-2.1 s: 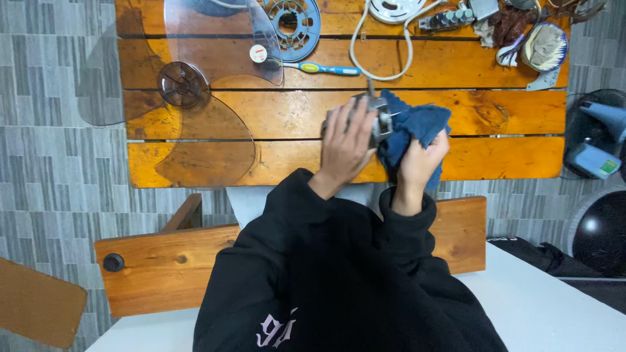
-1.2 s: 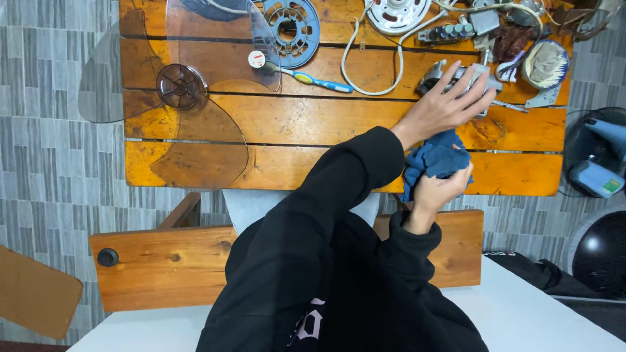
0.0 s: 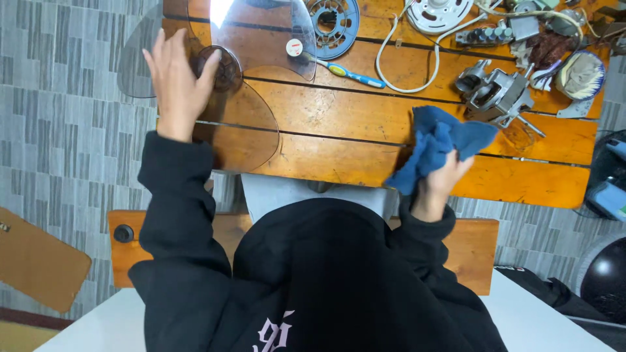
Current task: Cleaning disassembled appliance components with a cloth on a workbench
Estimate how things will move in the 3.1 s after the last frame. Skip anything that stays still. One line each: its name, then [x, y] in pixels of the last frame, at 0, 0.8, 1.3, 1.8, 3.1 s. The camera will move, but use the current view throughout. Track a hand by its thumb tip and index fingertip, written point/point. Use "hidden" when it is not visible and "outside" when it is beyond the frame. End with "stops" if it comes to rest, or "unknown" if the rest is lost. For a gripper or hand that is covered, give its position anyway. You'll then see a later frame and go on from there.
blue cloth: [437, 143] [401, 114] [375, 108] [397, 99] [409, 81]
translucent fan blade: [217, 71] [276, 138] [312, 149] [321, 151] [325, 148]
left hand: [216, 54]/[183, 30] [298, 144]/[280, 118] [330, 160]/[321, 130] [341, 156]/[330, 134] [343, 155]/[329, 129]
right hand: [445, 134]/[465, 133] [390, 116]/[423, 90] [352, 110]/[363, 107] [378, 83]/[392, 101] [394, 80]/[403, 96]

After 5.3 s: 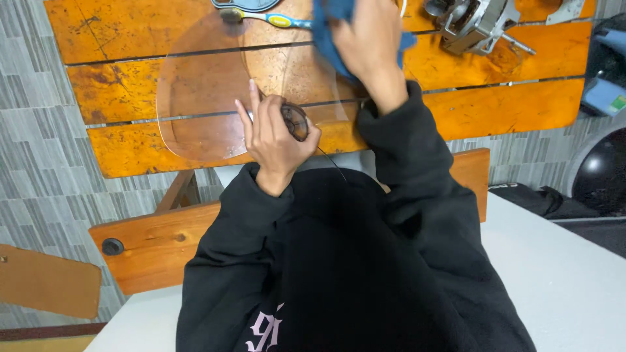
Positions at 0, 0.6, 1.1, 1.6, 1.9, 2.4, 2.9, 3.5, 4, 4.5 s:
blue cloth: [344, 34] [352, 41] [355, 42] [370, 112] [341, 101] [343, 73] [345, 69] [359, 91] [356, 98] [354, 73]
translucent fan blade: [288, 122] [285, 125] [281, 129] [279, 123] [280, 128] [284, 135] [284, 135] [266, 142] [229, 139] [242, 149]
left hand: [303, 122]/[282, 99] [303, 120]/[274, 102] [266, 57]/[265, 65] [255, 52]/[256, 64] [261, 55]/[259, 64] [262, 70]/[259, 75] [263, 73]/[263, 78] [244, 76]/[244, 83] [215, 63]/[211, 72] [265, 74]/[245, 77]
right hand: [332, 7]/outside [348, 31]/[366, 38] [368, 31]/[371, 20] [364, 157]/[377, 133] [353, 113]/[329, 99] [345, 98]/[350, 89] [362, 90]/[368, 87] [373, 109]/[367, 110] [389, 88]/[385, 91] [372, 105]/[375, 92]

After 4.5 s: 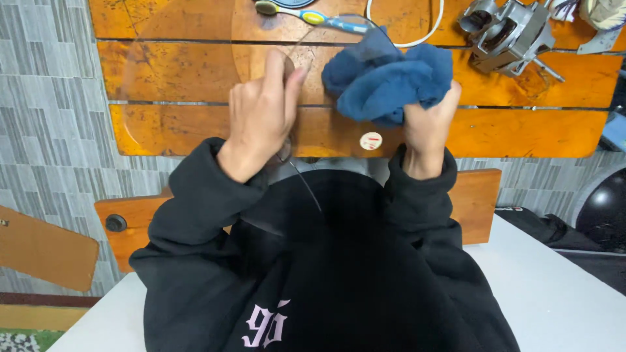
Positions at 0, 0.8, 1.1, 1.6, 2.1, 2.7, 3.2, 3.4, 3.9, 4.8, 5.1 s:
blue cloth: [388, 80] [379, 80] [396, 66] [387, 84] [377, 89] [385, 66] [369, 81] [395, 53] [408, 55] [351, 132] [345, 140]
translucent fan blade: [269, 143] [287, 129] [286, 129] [286, 128] [287, 133] [287, 131] [287, 132] [288, 136] [280, 135] [251, 136] [243, 125]
left hand: [302, 72]/[282, 73] [328, 63]/[310, 64] [323, 59]/[307, 60] [319, 60]/[306, 65] [321, 62]/[312, 70] [315, 57]/[310, 68] [316, 60]/[311, 71] [320, 63]/[314, 73] [314, 63]/[305, 73] [317, 86]/[298, 90] [315, 72]/[290, 81]
right hand: [402, 115]/[406, 102] [344, 102]/[353, 74] [357, 92]/[377, 74] [356, 92]/[364, 84] [339, 92]/[344, 88] [354, 91]/[363, 62] [344, 92]/[345, 79] [365, 80]/[392, 39] [405, 84]/[414, 65] [368, 130]/[363, 128] [348, 143]/[346, 150]

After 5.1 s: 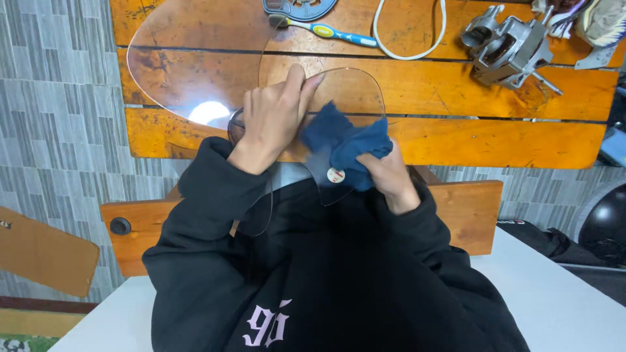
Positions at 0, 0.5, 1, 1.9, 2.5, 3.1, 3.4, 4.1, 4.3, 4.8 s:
blue cloth: [348, 147] [336, 148] [333, 172] [337, 142] [338, 144] [354, 135] [336, 157] [338, 146] [349, 113] [320, 121]
translucent fan blade: [250, 129] [249, 117] [238, 114] [242, 124] [244, 120] [279, 83] [258, 107] [301, 112] [292, 104] [304, 106]
left hand: [321, 81]/[297, 88] [307, 49]/[284, 63] [296, 37]/[274, 54] [306, 58]/[284, 72] [317, 78]/[298, 83] [282, 190]/[270, 192] [283, 138]/[280, 133] [305, 145]/[282, 140] [300, 137]/[274, 123] [300, 140]/[287, 135]
right hand: [351, 149]/[349, 156] [340, 139]/[347, 128] [336, 143]/[335, 133] [336, 147]/[341, 140] [337, 148]/[344, 139] [368, 129]/[364, 140] [343, 170]/[346, 167] [334, 135]/[335, 134] [325, 109]/[323, 112] [307, 130]/[314, 120]

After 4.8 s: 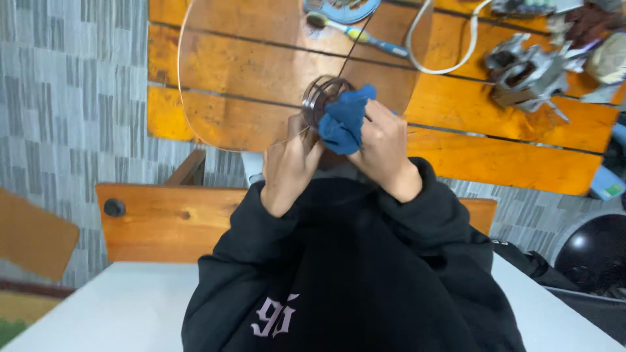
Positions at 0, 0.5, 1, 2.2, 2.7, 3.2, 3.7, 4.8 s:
blue cloth: [346, 119] [350, 98] [328, 104] [338, 115] [370, 104] [345, 104] [345, 109] [321, 110]
translucent fan blade: [330, 104] [322, 92] [291, 94] [312, 106] [292, 97] [321, 117] [315, 111] [319, 119]
left hand: [322, 137]/[309, 131] [322, 129]/[301, 113] [292, 130]/[278, 109] [298, 131]/[294, 137] [282, 109]/[289, 127] [315, 119]/[306, 106] [309, 108]/[307, 132] [306, 125]/[309, 138]
right hand: [333, 127]/[340, 118] [335, 106]/[352, 114] [312, 122]/[322, 119] [321, 131]/[333, 126] [353, 122]/[355, 110] [347, 113]/[345, 103] [347, 102]/[343, 113] [350, 113]/[330, 91]

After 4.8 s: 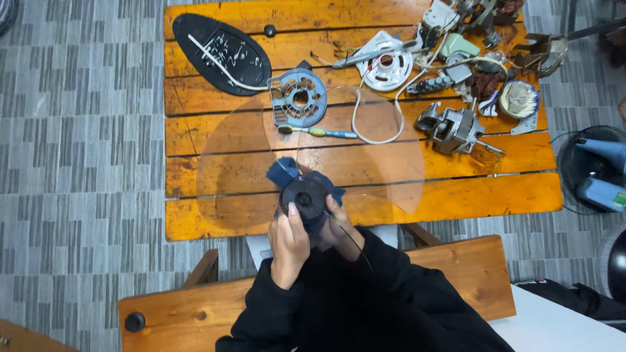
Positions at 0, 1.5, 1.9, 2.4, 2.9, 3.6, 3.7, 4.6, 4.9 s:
blue cloth: [305, 192] [325, 183] [322, 187] [319, 186] [322, 187] [331, 199] [325, 196] [339, 197] [355, 190]
translucent fan blade: [304, 199] [324, 205] [321, 205] [320, 204] [320, 205] [299, 197] [299, 197] [307, 199] [318, 204]
left hand: [292, 206]/[299, 216] [310, 211]/[303, 205] [310, 209]/[306, 212] [306, 211]/[294, 194] [307, 211]/[296, 197] [286, 205]/[276, 199] [287, 204]/[283, 211] [296, 211]/[289, 217] [300, 215]/[286, 202]
right hand: [329, 189]/[309, 176] [354, 208]/[333, 190] [345, 208]/[342, 153] [351, 194]/[328, 168] [345, 205]/[341, 153] [328, 200]/[326, 160] [324, 197]/[324, 156] [338, 208]/[344, 163] [355, 195]/[350, 158]

